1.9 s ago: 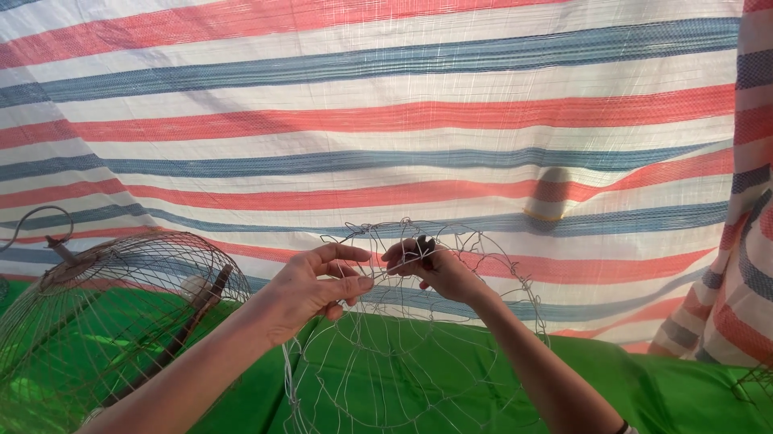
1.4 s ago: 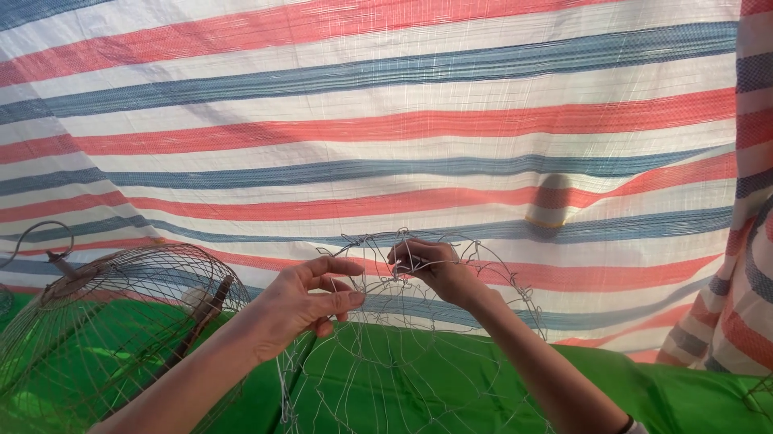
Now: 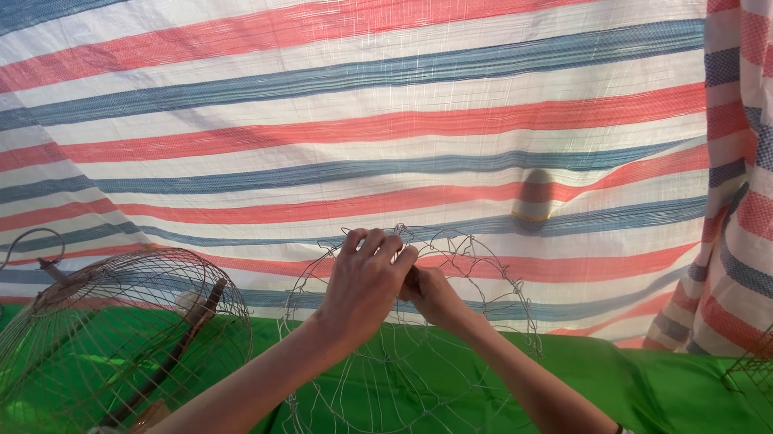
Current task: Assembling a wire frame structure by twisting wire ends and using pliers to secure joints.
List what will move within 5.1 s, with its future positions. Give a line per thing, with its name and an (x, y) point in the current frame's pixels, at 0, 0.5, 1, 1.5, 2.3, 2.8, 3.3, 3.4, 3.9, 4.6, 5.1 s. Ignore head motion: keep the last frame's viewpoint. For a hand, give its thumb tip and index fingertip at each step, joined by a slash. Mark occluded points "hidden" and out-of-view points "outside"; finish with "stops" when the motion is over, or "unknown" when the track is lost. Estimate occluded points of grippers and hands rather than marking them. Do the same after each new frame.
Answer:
silver wire cage frame: (406, 338) (404, 338) (406, 337) (411, 335) (412, 336) (412, 337) (411, 341) (410, 344) (401, 360) (400, 381) (402, 376)
red-handled pliers: (413, 280) (416, 267) (414, 270) hidden hidden (416, 284) (436, 289) (439, 297) (517, 255) (532, 275) (527, 259)
left hand: (404, 269)/(409, 257) (403, 268)/(407, 262) (405, 270)/(410, 265) (414, 272)/(417, 267) (414, 275)/(415, 272) (410, 275)/(415, 265) (414, 272)/(417, 269) (413, 273)/(414, 271) (421, 292)/(417, 291) (417, 320)/(412, 317) (421, 306)/(414, 305)
right hand: (399, 289)/(405, 295) (401, 277)/(400, 284) (395, 276)/(401, 284) (398, 267)/(392, 264) (409, 272)/(403, 268) (398, 287)/(408, 301) (416, 292)/(419, 300) (431, 307)/(440, 315) (494, 265)/(500, 259) (515, 296)/(518, 298) (500, 283)/(514, 279)

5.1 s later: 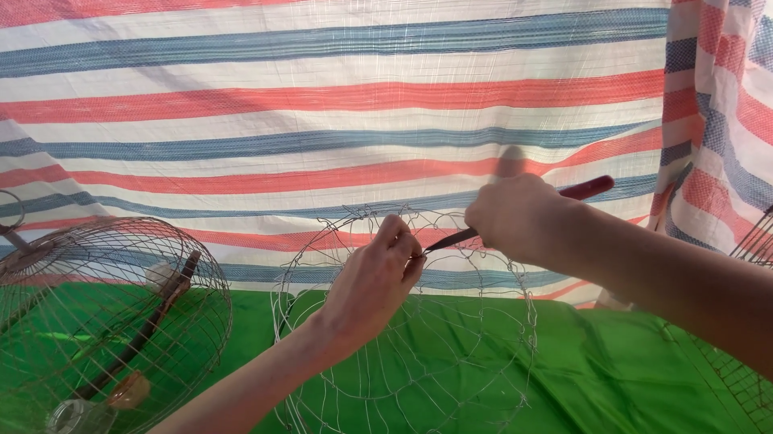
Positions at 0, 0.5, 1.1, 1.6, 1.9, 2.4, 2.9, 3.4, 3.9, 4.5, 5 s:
red-handled pliers: (516, 218) (516, 213) (511, 216) (507, 213) (511, 215) (511, 229) (509, 230) (506, 227) (492, 193) (475, 172) (466, 170)
right hand: (491, 240)/(503, 237) (500, 236)/(513, 233) (484, 237)/(497, 236) (478, 229)/(498, 231) (484, 233)/(497, 232) (485, 241)/(494, 244) (486, 240)/(494, 247) (491, 232)/(495, 235) (503, 215)/(491, 208) (480, 190)/(461, 189) (475, 190)/(467, 194)

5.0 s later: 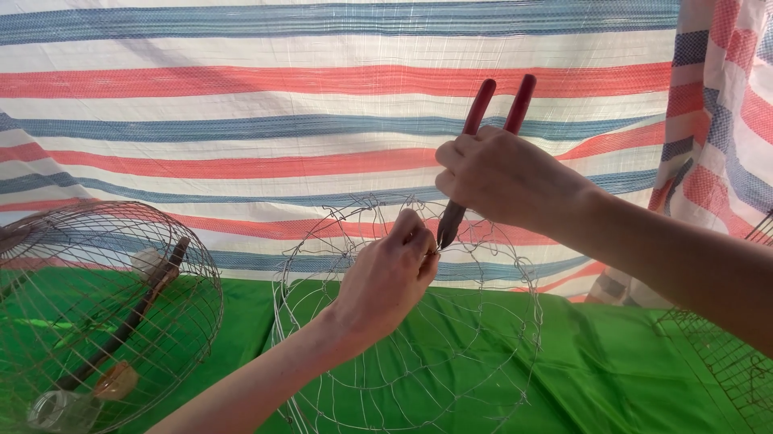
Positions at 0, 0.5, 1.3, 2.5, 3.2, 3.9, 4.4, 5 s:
silver wire cage frame: (408, 317) (410, 316) (411, 316) (417, 310) (421, 334) (435, 316) stops
red-handled pliers: (478, 160) (478, 160) (478, 185) (470, 214) (477, 334) (430, 279) stops
left hand: (434, 257)/(426, 257) (436, 257)/(428, 257) (438, 256)/(425, 260) (436, 264)/(435, 257) (440, 253)/(440, 247) (438, 262)/(440, 260) stops
right hand: (486, 181)/(479, 186) (494, 179)/(480, 182) (488, 192)/(478, 194) (488, 202)/(469, 212) (449, 327)/(448, 349) (407, 274)/(410, 292) (407, 268)/(405, 290) (411, 270)/(418, 292)

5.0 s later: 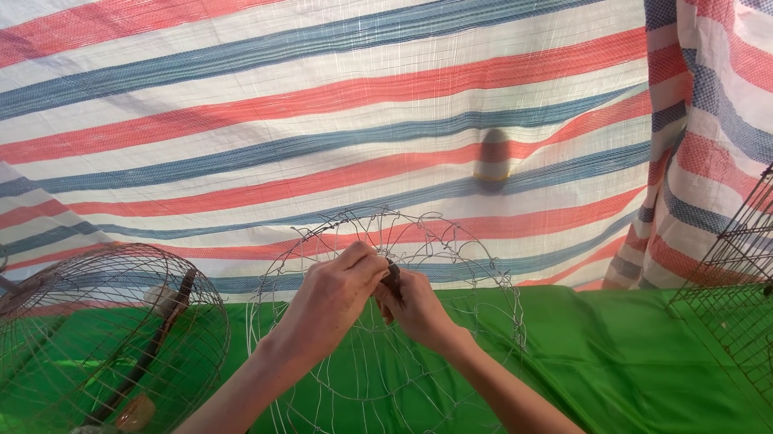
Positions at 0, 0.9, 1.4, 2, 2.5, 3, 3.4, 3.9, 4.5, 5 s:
silver wire cage frame: (388, 329) (384, 330) (386, 333) (383, 350) (380, 364) (377, 362) stops
red-handled pliers: (391, 289) (393, 288) (392, 320) (410, 361) (421, 365) (431, 364) (434, 362) (441, 369) (519, 409) (601, 384)
left hand: (380, 278)/(385, 275) (375, 281)/(380, 274) (379, 270)/(384, 264) (388, 277)/(392, 267) (381, 275)/(396, 270) (391, 270)/(402, 269) (387, 265)/(400, 263) (370, 267)/(396, 261) (377, 259)/(393, 253) (383, 256)/(392, 251)
right hand: (372, 285)/(381, 305) (374, 283)/(389, 297) (366, 288)/(372, 332) (375, 303)/(387, 350) (387, 300)/(393, 337) (393, 298)/(403, 338) (397, 298)/(408, 333) (397, 301)/(427, 338) (470, 369)/(474, 414) (567, 383)/(593, 383)

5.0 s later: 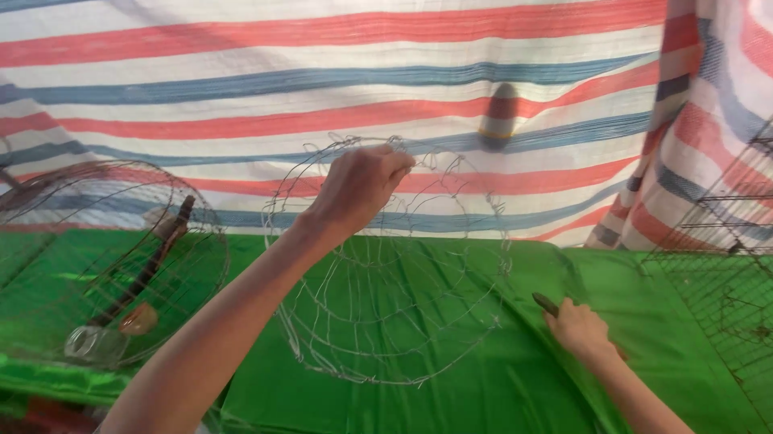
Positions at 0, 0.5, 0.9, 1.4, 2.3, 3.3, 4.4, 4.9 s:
silver wire cage frame: (389, 260) (381, 255) (375, 244) (376, 253) (406, 231) (423, 250) (394, 212) (386, 226)
red-handled pliers: (570, 323) (566, 338) stops
left hand: (403, 169)/(410, 167) (390, 169)/(403, 165) (356, 149)/(373, 137) (427, 353)/(401, 349) (385, 376)/(402, 369) (285, 323)/(267, 287) (302, 248)/(298, 215) (317, 251)/(307, 213)
right hand: (541, 321)/(563, 323) (501, 192)/(482, 219) (484, 191)/(468, 201) (529, 217)/(505, 215) (528, 225)/(520, 235) (515, 263)/(544, 232) (514, 196)/(508, 184) (501, 252)/(498, 210)

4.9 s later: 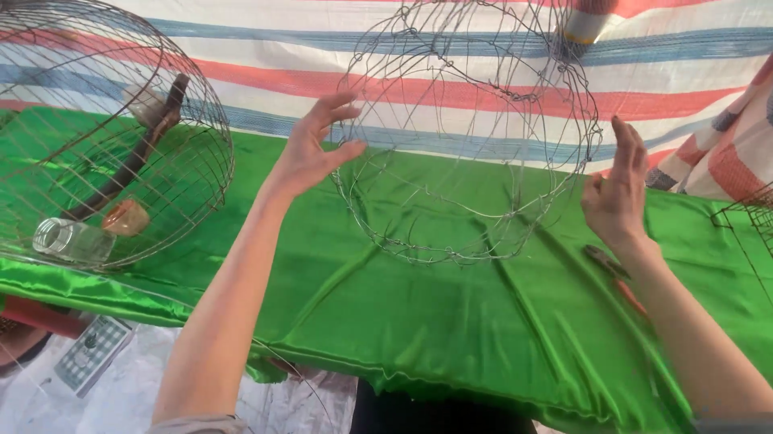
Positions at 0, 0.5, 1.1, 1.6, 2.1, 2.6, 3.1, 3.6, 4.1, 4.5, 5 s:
silver wire cage frame: (466, 121) (464, 142) (453, 132) (454, 117) (458, 119) (458, 119) (458, 113) stops
left hand: (365, 147)/(354, 91) (355, 254)/(354, 245) (418, 269)/(415, 261) (425, 253)/(425, 252) (426, 254)/(430, 250) (433, 259)/(434, 251) (429, 250)/(429, 243) (434, 249)/(435, 244) stops
right hand: (596, 176)/(616, 116) (483, 274)/(477, 244) (450, 254)/(447, 250) (452, 240)/(448, 236) (445, 244)/(442, 240) (445, 239)/(440, 243) (450, 250)/(469, 202) (456, 271)/(450, 253) (432, 248)/(433, 237) (433, 246)/(432, 240) (436, 238)/(434, 241)

